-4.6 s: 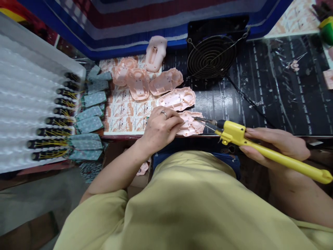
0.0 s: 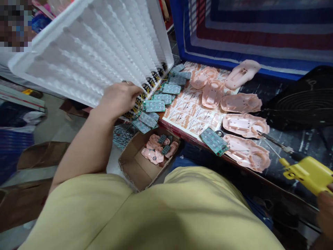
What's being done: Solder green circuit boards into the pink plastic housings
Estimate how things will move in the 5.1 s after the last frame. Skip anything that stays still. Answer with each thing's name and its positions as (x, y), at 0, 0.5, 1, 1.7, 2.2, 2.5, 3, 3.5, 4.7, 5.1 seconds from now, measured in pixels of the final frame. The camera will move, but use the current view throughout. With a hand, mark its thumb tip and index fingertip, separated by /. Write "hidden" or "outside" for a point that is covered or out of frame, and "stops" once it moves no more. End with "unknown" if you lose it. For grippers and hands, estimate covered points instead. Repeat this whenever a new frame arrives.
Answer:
yellow soldering gun: hidden hidden hidden outside outside outside outside (327, 197) outside outside
green circuit board with brown back: (154, 106) (157, 89) (253, 140) (276, 159) (209, 127) hidden hidden hidden hidden hidden
left hand: (137, 94)/(143, 93) (146, 85)/(147, 85) (244, 130)/(222, 129) (306, 137)/(284, 137) (244, 119)/(242, 118) (248, 127)/(247, 127) (246, 130)/(245, 133) (247, 131)/(244, 132) (248, 128)/(243, 128) (248, 129)/(243, 129)

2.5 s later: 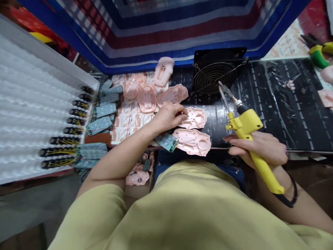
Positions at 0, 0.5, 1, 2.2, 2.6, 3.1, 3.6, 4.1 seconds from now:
yellow soldering gun: (250, 137) (245, 148) (236, 145) (243, 141) (240, 140) (241, 139) (244, 138) (255, 133)
left hand: (184, 116)/(185, 117) (183, 120)/(184, 122) (185, 120)/(184, 122) (185, 117)/(184, 118) (185, 118)/(184, 119) (185, 118)/(184, 118) (184, 118)/(183, 119) (179, 134)/(183, 109)
right hand: (226, 148)/(229, 142) (231, 150)/(242, 135) (222, 148)/(229, 148) (227, 140)/(235, 134) (224, 144)/(231, 142) (225, 143)/(232, 142) (230, 139)/(239, 138) (243, 134)/(262, 121)

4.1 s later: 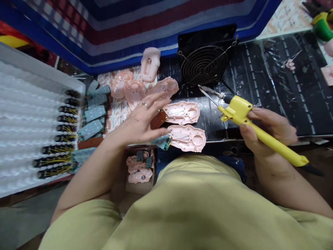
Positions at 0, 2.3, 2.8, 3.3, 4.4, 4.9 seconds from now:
yellow soldering gun: (250, 124) (249, 113) (211, 116) (205, 115) (206, 117) hidden
pink plastic housing: (163, 88) (186, 124) (183, 125) (184, 129) (183, 132) (183, 132)
pink plastic housing: (150, 65) (150, 65) (143, 53) (170, 110) stops
pink plastic housing: (135, 93) (135, 93) (135, 93) (135, 93) (153, 94) (159, 94)
pink plastic housing: (120, 83) (120, 83) (120, 83) (120, 83) (120, 83) (142, 81)
left hand: (171, 131)/(173, 104) (179, 119)/(179, 99) (143, 70)/(142, 53) (156, 101)/(163, 95) (149, 92)/(140, 78) (156, 90)/(155, 76)
right hand: (237, 125)/(257, 110) (226, 122)/(227, 116) (199, 130)/(197, 122) (194, 129)/(193, 121) (197, 128)/(193, 122) unknown

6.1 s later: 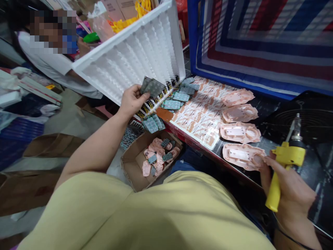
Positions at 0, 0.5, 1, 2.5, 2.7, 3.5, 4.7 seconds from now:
yellow soldering gun: (285, 162) hidden hidden (300, 163) (292, 162) (282, 162) (271, 161)
green circuit board: (152, 87) (136, 84) (165, 103) (250, 152) (246, 153) (244, 153) (238, 152)
green circuit board: (150, 86) (131, 83) (161, 101) (218, 100) (212, 88) hidden (210, 94)
left hand: (149, 95)/(146, 92) (141, 89)/(133, 91) (164, 107)/(158, 104) (219, 94)/(213, 99) (210, 92)/(211, 94) unknown

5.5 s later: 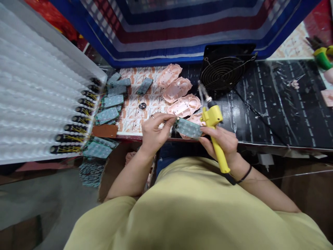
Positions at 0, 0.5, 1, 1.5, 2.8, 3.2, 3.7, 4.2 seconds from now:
yellow soldering gun: (214, 127) (222, 126) (218, 131) (259, 150) (254, 149) (250, 157) (245, 157) (255, 145)
green circuit board: (189, 128) (171, 140) (173, 142) hidden hidden (176, 146) stops
left hand: (175, 119)/(177, 118) (187, 121)/(189, 122) (190, 123)/(190, 125) (190, 124)/(189, 126) (189, 124)/(188, 126) (190, 130)/(186, 132) stops
right hand: (201, 134)/(203, 130) (211, 134)/(209, 131) (209, 138)/(207, 135) (244, 153)/(255, 139) (240, 151)/(255, 138) (236, 158)/(247, 147) (234, 159)/(241, 160) (241, 147)/(260, 132)

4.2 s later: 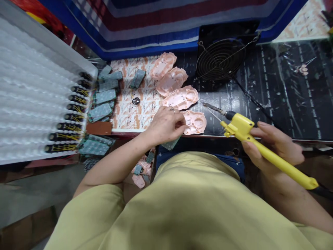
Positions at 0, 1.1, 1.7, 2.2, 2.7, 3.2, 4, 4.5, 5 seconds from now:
yellow soldering gun: (253, 139) (240, 130) (246, 127) (241, 125) (251, 115) (237, 117) (247, 117) (248, 117) (240, 127)
green circuit board: (138, 78) (138, 78) (142, 101) hidden hidden hidden hidden hidden hidden
left hand: (185, 126)/(182, 128) (137, 82)/(135, 81) (156, 82)/(150, 84) (175, 99)/(176, 100) (182, 99)/(182, 101) (182, 99)/(182, 100) (183, 100)/(183, 101) (184, 101)/(182, 102) (185, 106)/(181, 107)
right hand: (238, 141)/(258, 125) (224, 133)/(240, 121) (229, 132)/(243, 118) (226, 129)/(243, 112) (240, 112)/(247, 101) (225, 119)/(230, 115) (234, 118)/(240, 103) (234, 119)/(244, 104) (226, 128)/(232, 126)

